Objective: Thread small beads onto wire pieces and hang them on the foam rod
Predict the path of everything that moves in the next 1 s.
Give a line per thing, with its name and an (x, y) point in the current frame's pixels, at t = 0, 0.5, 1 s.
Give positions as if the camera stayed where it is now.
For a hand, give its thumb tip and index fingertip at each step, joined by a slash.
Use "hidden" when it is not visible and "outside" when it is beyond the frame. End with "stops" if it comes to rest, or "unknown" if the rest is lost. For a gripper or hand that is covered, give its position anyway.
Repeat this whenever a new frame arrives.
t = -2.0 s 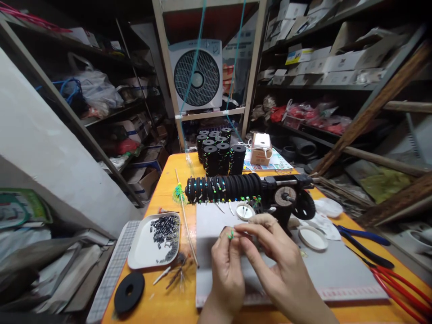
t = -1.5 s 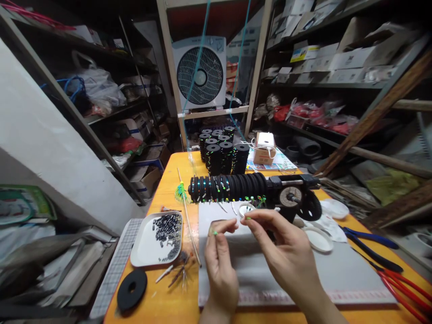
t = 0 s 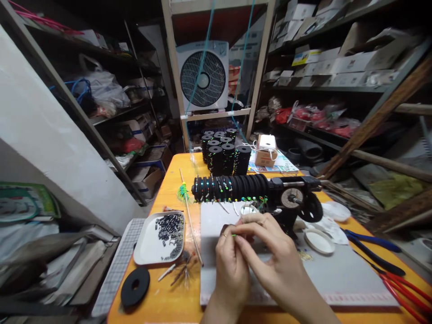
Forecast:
small green beads on a thin line: (233, 235) (241, 204) hidden
left hand: (241, 235)/(251, 234) (219, 230)/(218, 220) (241, 214)/(247, 206)
right hand: (242, 237)/(234, 235) (239, 208)/(247, 205) (290, 222)/(284, 211)

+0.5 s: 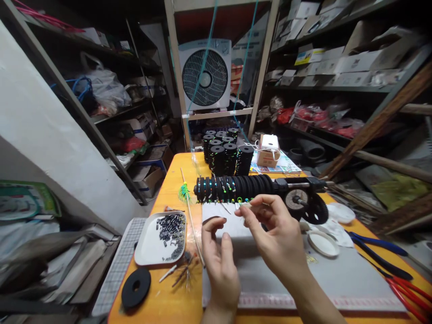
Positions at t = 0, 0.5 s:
left hand: (222, 231)/(221, 221) (245, 216)/(250, 207)
right hand: (242, 209)/(251, 206) (296, 224)/(289, 213)

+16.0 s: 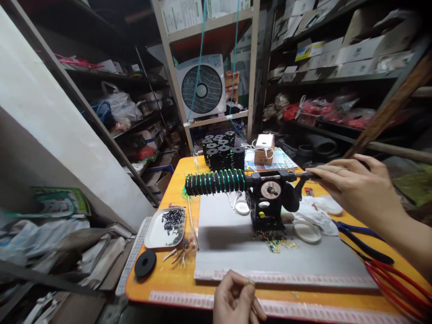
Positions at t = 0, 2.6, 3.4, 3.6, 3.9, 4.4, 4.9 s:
left hand: (250, 276)/(250, 286) (249, 261)/(253, 278) (243, 220)/(247, 233) (244, 217)/(248, 231) (247, 220)/(252, 234) (241, 233)/(250, 248) (233, 251)/(243, 267)
right hand: (320, 179)/(310, 172) outside/(300, 303) (301, 195)/(292, 192) (302, 201)/(293, 196) (303, 201)/(292, 196) (256, 225)/(246, 203) (223, 201)/(220, 209)

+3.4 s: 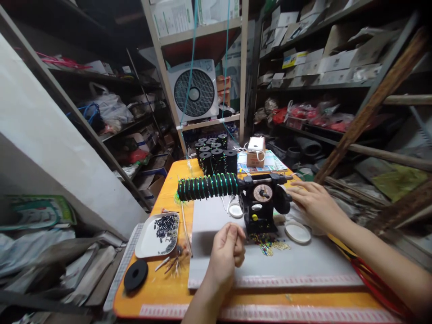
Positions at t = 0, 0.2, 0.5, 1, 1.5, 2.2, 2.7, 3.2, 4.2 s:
left hand: (236, 225)/(240, 238) (237, 222)/(241, 235) (240, 225)/(245, 239) (234, 238)/(243, 253) (227, 257)/(237, 273) (230, 203)/(243, 201) (239, 234)/(245, 248) (239, 259)/(245, 283) (244, 279)/(247, 301)
right hand: (291, 197)/(282, 194) (292, 202)/(283, 198) (293, 202)/(283, 198) (249, 230)/(238, 207) (216, 206)/(213, 215) (236, 257)/(235, 284) (297, 264)/(286, 252) (278, 192)/(279, 180) (280, 194)/(278, 184)

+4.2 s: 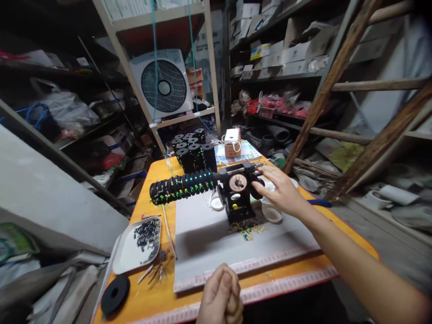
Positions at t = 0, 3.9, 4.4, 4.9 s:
black foam spool rod: (184, 186) (182, 195) stops
left hand: (225, 271)/(231, 291) (230, 306)/(245, 317) (165, 262)/(158, 264) (152, 271)/(156, 267)
right hand: (253, 182)/(252, 173) (198, 239)/(200, 240) (206, 297)/(206, 303) (210, 289)/(203, 303)

